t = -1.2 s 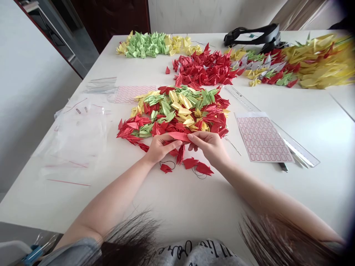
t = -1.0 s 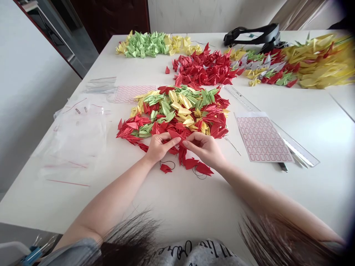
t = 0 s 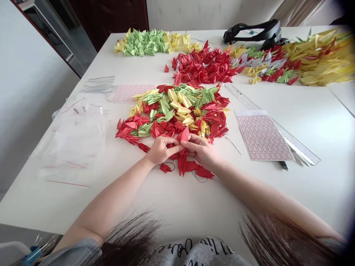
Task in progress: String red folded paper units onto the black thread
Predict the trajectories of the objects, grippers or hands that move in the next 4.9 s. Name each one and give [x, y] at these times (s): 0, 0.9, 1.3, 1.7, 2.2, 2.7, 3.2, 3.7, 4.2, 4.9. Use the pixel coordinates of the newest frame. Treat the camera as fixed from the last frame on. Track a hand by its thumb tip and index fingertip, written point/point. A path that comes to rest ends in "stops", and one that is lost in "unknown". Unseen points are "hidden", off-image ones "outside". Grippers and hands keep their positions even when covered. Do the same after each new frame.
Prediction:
left hand: [186, 147]/[179, 153] [184, 147]/[177, 153] [184, 146]/[176, 152] [185, 145]/[176, 152] [180, 140]/[177, 149] [180, 141]/[181, 146] [179, 145]/[177, 153] [184, 143]/[180, 152] [183, 141]/[182, 141] [182, 141]/[181, 147]
right hand: [182, 142]/[183, 144] [180, 144]/[179, 141] [182, 142]/[183, 144] [182, 142]/[184, 144] [183, 141]/[188, 133] [186, 140]/[178, 139] [182, 141]/[180, 141] [187, 137]/[187, 137] [185, 139]/[187, 138] [183, 139]/[185, 141]

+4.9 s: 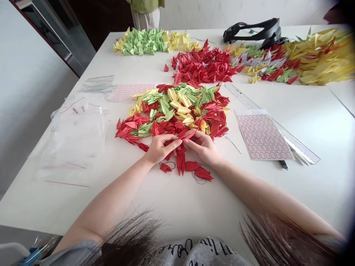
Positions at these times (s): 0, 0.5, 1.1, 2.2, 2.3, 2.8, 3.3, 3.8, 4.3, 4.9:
red folded paper units strung on black thread: [183, 156] [188, 156] [185, 155] [187, 154] [191, 154] [191, 155] [189, 149] [172, 157] [172, 154] [177, 155]
left hand: [182, 141]/[181, 146] [178, 135]/[176, 146] [179, 135]/[175, 146] [183, 143]/[182, 147] [185, 145]/[183, 147] [182, 143]/[182, 147] [175, 133]/[173, 134] [174, 131]/[171, 132] [174, 130]/[170, 143] [181, 137]/[180, 136]
right hand: [184, 139]/[185, 141] [184, 143]/[187, 149] [186, 137]/[186, 140] [188, 137]/[191, 140] [189, 136]/[192, 140] [183, 143]/[182, 143] [182, 143]/[188, 133] [179, 147]/[185, 139] [185, 165]/[177, 161] [179, 144]/[181, 146]

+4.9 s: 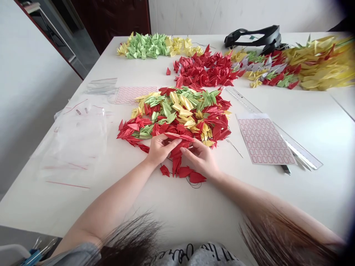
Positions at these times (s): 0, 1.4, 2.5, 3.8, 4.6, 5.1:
red folded paper units strung on black thread: [179, 158] [187, 155] [190, 162] [190, 166] [187, 171] [187, 172]
left hand: [183, 140]/[182, 138] [179, 134]/[175, 135] [185, 146]/[183, 151] [186, 152]/[182, 155] [186, 160]/[186, 165] [187, 166]/[191, 163]
right hand: [182, 147]/[183, 149] [185, 147]/[186, 140] [184, 144]/[186, 146] [185, 147]/[187, 156] stops

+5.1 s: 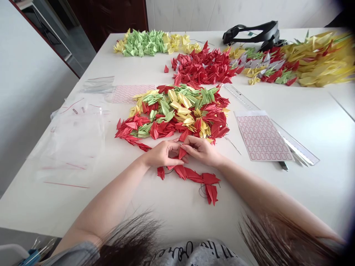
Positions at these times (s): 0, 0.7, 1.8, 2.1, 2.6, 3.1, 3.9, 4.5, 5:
red folded paper units strung on black thread: [186, 170] [185, 168] [185, 164] [186, 162] [190, 156] [184, 156] stops
left hand: [186, 164]/[189, 161] [187, 154]/[188, 158] [180, 141]/[174, 148] [178, 136]/[173, 144] [178, 135]/[176, 140] [178, 137]/[177, 144] [182, 141]/[179, 141] stops
right hand: [181, 146]/[187, 152] [180, 145]/[187, 150] [181, 145]/[185, 155] [179, 146]/[184, 149] [182, 141]/[188, 147] [181, 148]/[180, 143] [186, 141]/[184, 140] stops

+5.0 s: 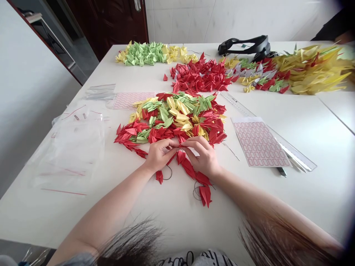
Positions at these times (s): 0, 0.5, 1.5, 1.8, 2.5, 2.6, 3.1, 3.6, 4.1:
left hand: [180, 148]/[180, 147] [180, 148]/[178, 144] [179, 144]/[177, 150] [182, 148]/[180, 149] [182, 153]/[183, 151] [183, 153]/[183, 151] [177, 141]/[178, 140] [174, 140]/[177, 138] [177, 142]/[181, 140]
right hand: [185, 149]/[182, 146] [185, 148]/[183, 148] [183, 147]/[183, 142] [183, 149]/[186, 141] [183, 152]/[184, 152] [183, 152]/[185, 152] [184, 149]/[186, 142] [188, 149]/[188, 142] [182, 151]/[182, 146]

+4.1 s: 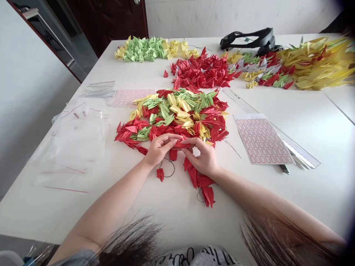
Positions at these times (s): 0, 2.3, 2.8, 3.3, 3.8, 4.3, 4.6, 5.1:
left hand: [178, 140]/[182, 137] [182, 144]/[182, 142] [182, 144]/[182, 142] [179, 142]/[180, 145] [179, 140]/[176, 148] [180, 143]/[175, 150] [181, 143]/[175, 150] [182, 145]/[180, 145]

